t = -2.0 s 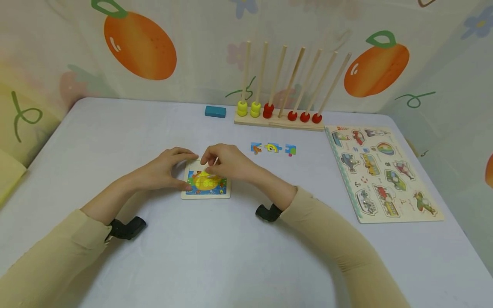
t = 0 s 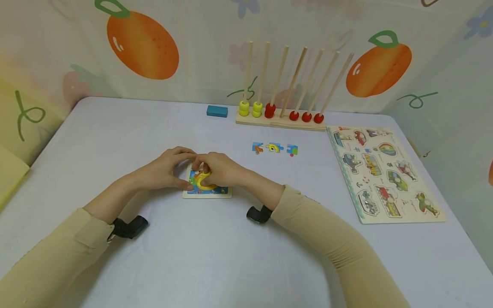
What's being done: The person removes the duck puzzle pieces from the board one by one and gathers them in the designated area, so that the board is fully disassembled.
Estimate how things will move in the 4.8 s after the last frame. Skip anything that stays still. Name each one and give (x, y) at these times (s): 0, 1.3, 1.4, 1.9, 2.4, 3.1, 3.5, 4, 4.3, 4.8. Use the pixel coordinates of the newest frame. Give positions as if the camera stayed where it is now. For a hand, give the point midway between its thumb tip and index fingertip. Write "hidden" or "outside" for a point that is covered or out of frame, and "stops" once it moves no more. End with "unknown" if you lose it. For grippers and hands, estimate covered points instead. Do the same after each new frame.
blue, yellow and red jigsaw piece: (195, 176) (196, 175) (196, 175) (195, 175) (194, 175) (194, 176) (194, 176) (195, 174) (195, 172) (208, 159)
wooden toothpick: (201, 167) (200, 165) (199, 165) (200, 166) (202, 169) (204, 168) (204, 168) (205, 166) (205, 162) (216, 151)
right hand: (194, 177) (193, 175) (193, 175) (195, 177) (194, 172) (194, 174) (194, 174) (195, 171) (195, 169) (207, 158)

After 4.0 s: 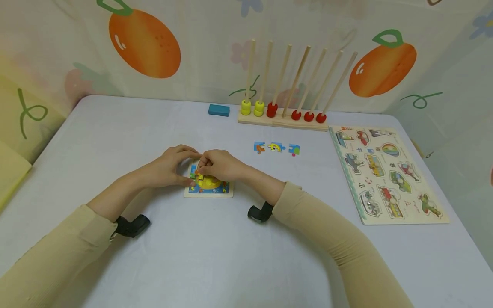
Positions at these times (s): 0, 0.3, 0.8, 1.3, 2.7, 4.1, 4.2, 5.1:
blue, yellow and red jigsaw piece: (196, 174) (197, 171) (210, 158) (238, 151) (258, 162) stops
wooden toothpick: (206, 165) (207, 162) (218, 151) (248, 142) (267, 152) (256, 152) (252, 153) (219, 163)
right hand: (196, 171) (197, 169) (209, 158) (236, 150) (257, 159) (248, 156) (244, 157) (213, 168)

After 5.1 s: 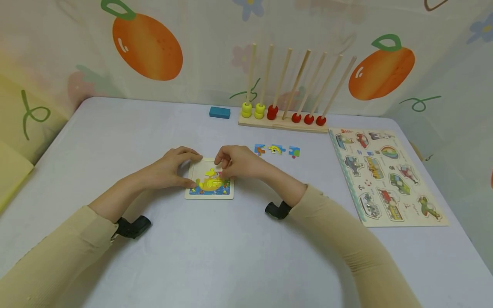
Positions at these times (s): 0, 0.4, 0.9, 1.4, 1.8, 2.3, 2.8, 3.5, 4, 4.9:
yellow jigsaw piece: (211, 176) (211, 176) (211, 176) (211, 176) (210, 176) (211, 175) (210, 175) (211, 174) (212, 173) (248, 153)
wooden toothpick: (220, 165) (217, 165) (218, 167) (218, 167) (217, 167) (217, 167) (215, 166) (215, 167) (228, 158) (252, 140)
right hand: (214, 170) (210, 175) (210, 176) (210, 177) (211, 177) (211, 177) (210, 176) (206, 174) (208, 167) (244, 146)

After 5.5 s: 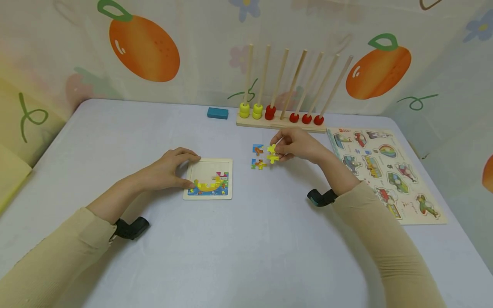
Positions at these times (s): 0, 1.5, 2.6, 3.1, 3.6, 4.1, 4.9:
yellow jigsaw piece: (273, 154) (275, 165) stops
wooden toothpick: (278, 143) (279, 153) (275, 152) (268, 151) (250, 157) (234, 163) (225, 170)
right hand: (268, 148) (270, 160) (267, 155) (253, 156) (236, 162) (221, 171) (217, 181)

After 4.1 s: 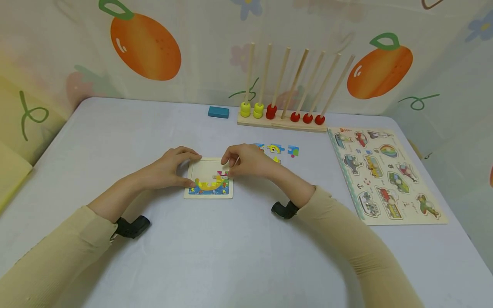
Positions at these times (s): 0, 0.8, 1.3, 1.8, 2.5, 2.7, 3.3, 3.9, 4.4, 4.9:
pink and yellow jigsaw piece: (223, 175) (223, 175) (223, 175) (223, 175) (222, 176) (221, 175) (221, 175) (229, 165) (255, 157) (279, 157)
wooden toothpick: (235, 163) (226, 169) (225, 169) (224, 169) (223, 166) (225, 166) (225, 167) (233, 154) (259, 147) (283, 147)
left hand: (195, 172) (195, 172) (195, 171) (213, 171) stops
right hand: (221, 170) (218, 180) (218, 180) (218, 179) (217, 177) (217, 173) (217, 173) (223, 161) (250, 152) (275, 152)

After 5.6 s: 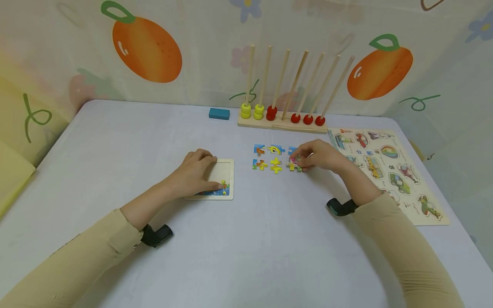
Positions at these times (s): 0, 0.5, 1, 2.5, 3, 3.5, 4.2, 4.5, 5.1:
wooden toothpick: (305, 157) (299, 159) (298, 158) (293, 154) (268, 157) (241, 163) (204, 176) stops
left hand: (214, 172) (215, 172) (215, 172) (194, 176) stops
right hand: (289, 161) (291, 163) (290, 164) (276, 160) (252, 163) (225, 169) (199, 184) stops

